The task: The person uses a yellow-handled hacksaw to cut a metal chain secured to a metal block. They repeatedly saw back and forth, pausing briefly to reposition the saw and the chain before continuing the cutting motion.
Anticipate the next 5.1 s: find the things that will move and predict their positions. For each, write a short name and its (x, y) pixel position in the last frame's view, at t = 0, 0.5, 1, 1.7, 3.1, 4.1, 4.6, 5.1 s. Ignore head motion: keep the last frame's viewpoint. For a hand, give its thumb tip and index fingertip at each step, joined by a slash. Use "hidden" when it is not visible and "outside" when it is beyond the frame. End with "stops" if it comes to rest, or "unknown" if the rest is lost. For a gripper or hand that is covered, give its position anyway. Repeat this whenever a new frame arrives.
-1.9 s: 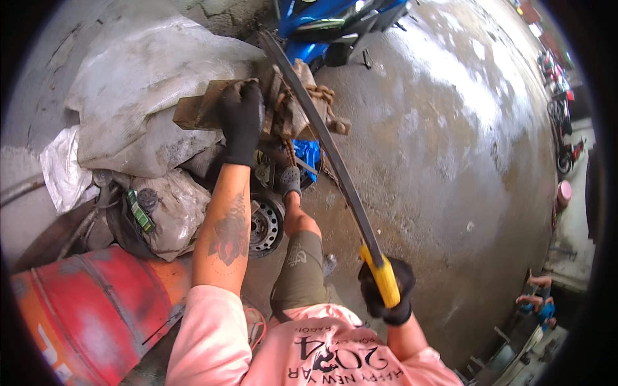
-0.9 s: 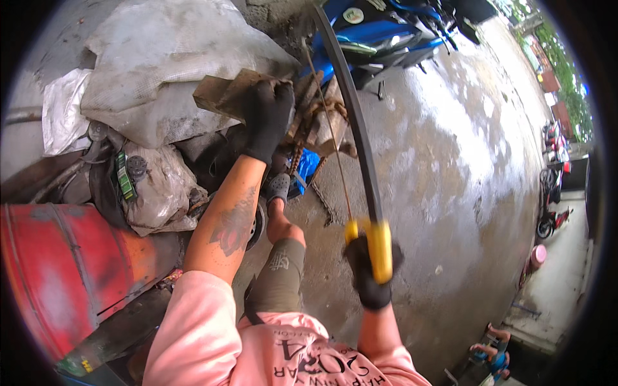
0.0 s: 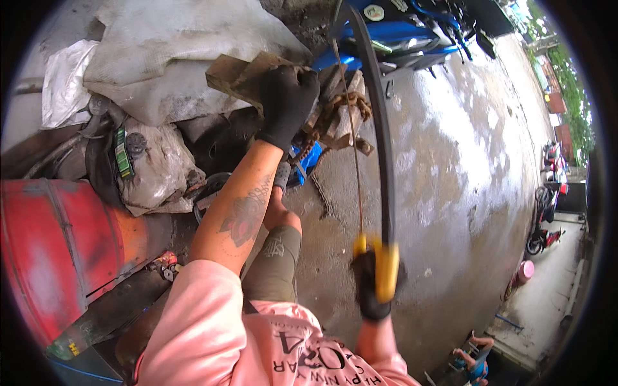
yellow-handled hacksaw: (384, 159) (382, 99) (367, 82) (385, 173) (379, 177) (391, 171) (379, 136) (377, 90)
right hand: (362, 245)/(366, 246) (366, 207)/(370, 203) (356, 189)/(359, 194) (362, 273)/(365, 255) (364, 274)/(360, 271) (371, 268)/(369, 261) (365, 227)/(364, 225) (360, 186)/(363, 181)

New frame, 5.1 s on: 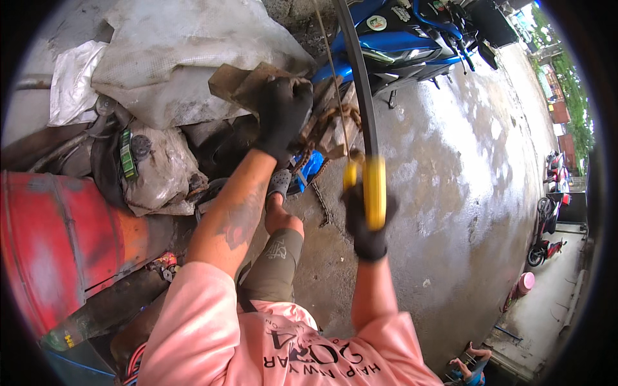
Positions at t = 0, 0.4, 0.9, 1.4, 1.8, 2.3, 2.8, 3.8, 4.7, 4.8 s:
yellow-handled hacksaw: (365, 101) (370, 160) (365, 124) (370, 193) (347, 119) (362, 138) (357, 150) (355, 108) stops
left hand: (308, 85)/(303, 96) (302, 86)/(297, 96) (300, 85)/(295, 93) (298, 82)/(292, 91) (299, 92)/(295, 100) (300, 85)/(294, 93) (301, 82)/(291, 91) (268, 65)/(250, 74) (260, 70)/(251, 71) (260, 69)/(254, 68)
right hand: (348, 195)/(352, 190) (352, 262)/(350, 261) (355, 233)/(353, 215) (345, 290)/(344, 287) (333, 219)/(337, 217) (340, 238)/(335, 244) (331, 250)/(329, 250) (346, 204)/(348, 197) (331, 211)/(335, 211) (333, 208)/(336, 209)

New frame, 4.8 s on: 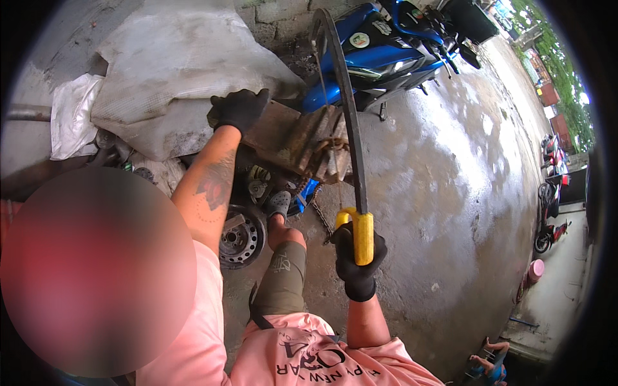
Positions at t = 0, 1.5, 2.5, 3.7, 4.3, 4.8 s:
yellow-handled hacksaw: (353, 137) (355, 193) (350, 186) (345, 116) (335, 111) (324, 145)
right hand: (337, 229)/(340, 230) (339, 280)/(338, 283) (334, 284)/(331, 283) (335, 225)/(333, 228) (330, 206)/(332, 214) (327, 239)/(332, 240)

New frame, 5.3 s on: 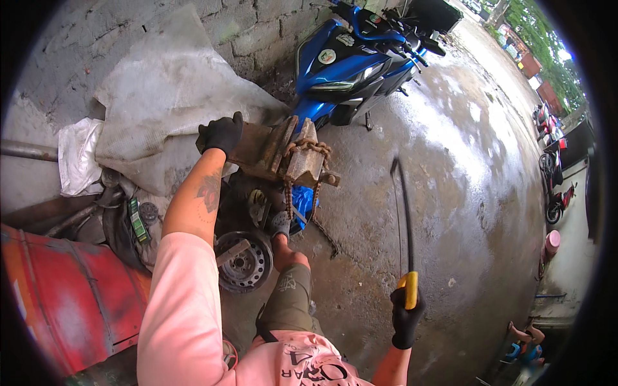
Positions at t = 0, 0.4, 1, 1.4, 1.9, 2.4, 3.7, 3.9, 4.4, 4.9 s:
yellow-handled hacksaw: (409, 232) (391, 272) (371, 307) (352, 297) (354, 319) (373, 312) (330, 140) (330, 139) (327, 140) (314, 149)
left hand: (240, 116)/(230, 126) (242, 120)/(228, 127) (236, 118)/(222, 127) (276, 122)/(289, 116) (299, 132)/(288, 129) (244, 116)/(238, 112) (251, 125)/(240, 125) stops
right hand: (393, 293)/(396, 294) (356, 373)/(354, 374) (355, 336)/(357, 340) (350, 328)/(350, 333) (350, 343)/(351, 348) (368, 338)/(364, 342) (336, 232)/(331, 223) (335, 229)/(331, 217) (332, 231)/(331, 218) (317, 235)/(315, 234)

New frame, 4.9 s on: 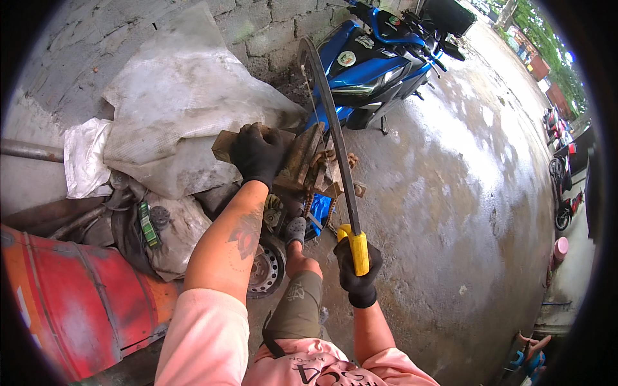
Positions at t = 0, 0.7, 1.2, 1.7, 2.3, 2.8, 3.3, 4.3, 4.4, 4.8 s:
yellow-handled hacksaw: (342, 159) (353, 232) (344, 226) (366, 223) (348, 154) (385, 221) (365, 213) (342, 194) (346, 223) (335, 187)
left hand: (273, 131)/(259, 130) (275, 133)/(256, 123) (266, 130)/(250, 121) (284, 125)/(276, 126) (288, 125)/(275, 127) (276, 121)/(255, 124) (271, 121)/(254, 126) (268, 123)/(252, 126) stops
right hand: (344, 250)/(342, 248) (346, 317)/(346, 320) (352, 311)/(353, 312) (363, 316)/(363, 317) (346, 239)/(350, 241) (375, 311)/(372, 304) (362, 297)/(364, 295) (346, 277)/(351, 278) (355, 305)/(358, 304) (343, 272)/(350, 274)

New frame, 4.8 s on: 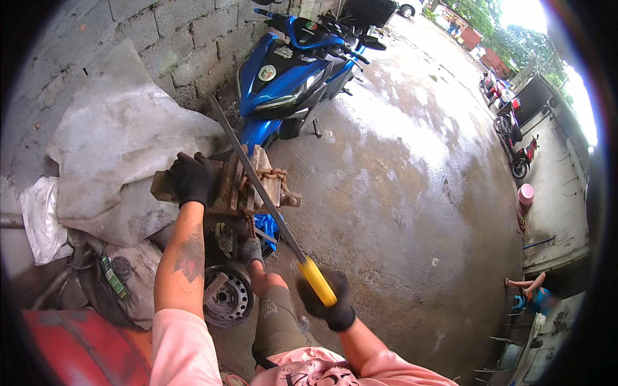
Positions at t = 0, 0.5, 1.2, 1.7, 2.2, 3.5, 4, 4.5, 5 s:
yellow-handled hacksaw: (270, 206) (259, 188) (288, 244) (260, 193) (282, 252) (236, 191) (277, 187) (301, 235) (290, 255)
left hand: (198, 155)/(185, 159) (200, 156)/(188, 161) (198, 155)/(187, 160) (200, 155)/(191, 160) (197, 153)/(187, 157) (208, 153)/(197, 153) (218, 160)/(202, 149) (219, 160)/(201, 151) (208, 160)/(192, 150)
right hand: (298, 284)/(306, 283) (280, 262)/(289, 262) (315, 316)/(320, 312) (276, 269)/(280, 257) (312, 328)/(318, 323) (266, 267)/(270, 252) (285, 265)/(290, 268) (323, 317)/(326, 320) (304, 308)/(310, 307)

